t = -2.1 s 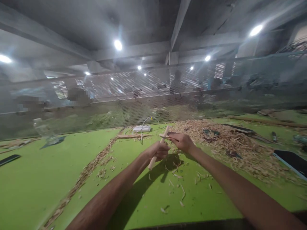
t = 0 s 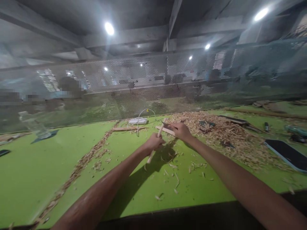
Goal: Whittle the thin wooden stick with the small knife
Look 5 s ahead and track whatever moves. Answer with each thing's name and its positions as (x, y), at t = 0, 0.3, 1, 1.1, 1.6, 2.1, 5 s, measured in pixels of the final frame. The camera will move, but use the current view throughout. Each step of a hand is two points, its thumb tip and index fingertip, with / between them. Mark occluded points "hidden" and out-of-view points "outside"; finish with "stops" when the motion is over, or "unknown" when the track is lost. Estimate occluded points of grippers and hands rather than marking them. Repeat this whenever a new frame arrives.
thin round wooden stick: (156, 142) (161, 138) (156, 138) (156, 138) (160, 142) (156, 137) (157, 140)
small carving knife: (171, 125) (184, 122) (172, 123) (172, 124) (184, 123) (174, 123) hidden
left hand: (168, 143)/(159, 138) (170, 142)/(164, 139) (166, 140)/(161, 136) (165, 141)/(161, 137) (170, 147)/(164, 143) (166, 140)/(159, 136) (168, 146)/(161, 140)
right hand: (169, 126)/(166, 125) (179, 120)/(178, 122) (167, 124)/(166, 125) (168, 124)/(167, 124) (178, 121)/(178, 122) (170, 121)/(168, 122) unknown

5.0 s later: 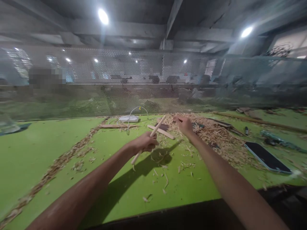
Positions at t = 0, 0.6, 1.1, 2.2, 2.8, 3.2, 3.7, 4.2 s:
small carving knife: hidden (166, 124) (165, 125) (166, 126) (167, 125) (176, 120) (164, 125) (162, 127)

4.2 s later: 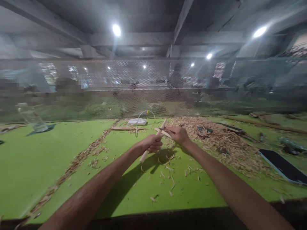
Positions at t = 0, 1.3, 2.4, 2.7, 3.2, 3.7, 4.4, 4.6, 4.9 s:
small carving knife: (169, 130) (180, 125) (175, 128) (175, 128) (187, 123) (175, 127) (176, 128) (192, 125) (185, 124)
left hand: (165, 135)/(156, 140) (165, 141)/(156, 144) (166, 141)/(157, 142) (166, 142)/(157, 143) (164, 141)/(157, 144) (164, 141)/(156, 143) (167, 143)/(156, 144) (168, 144)/(158, 146) unknown
right hand: (165, 130)/(163, 129) (176, 123)/(173, 123) (174, 127)/(171, 125) (174, 127)/(171, 126) (182, 121)/(180, 122) (173, 127)/(170, 125) (175, 127)/(173, 126) (187, 123)/(186, 123) (180, 120)/(178, 122)

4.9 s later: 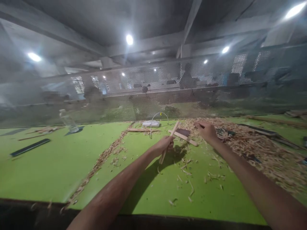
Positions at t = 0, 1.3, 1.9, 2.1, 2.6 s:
small carving knife: (201, 126) (194, 131) stops
right hand: (194, 122)/(192, 124) (190, 128)/(190, 135) (190, 129)/(190, 136) (190, 129)/(192, 137) (191, 130)/(192, 138)

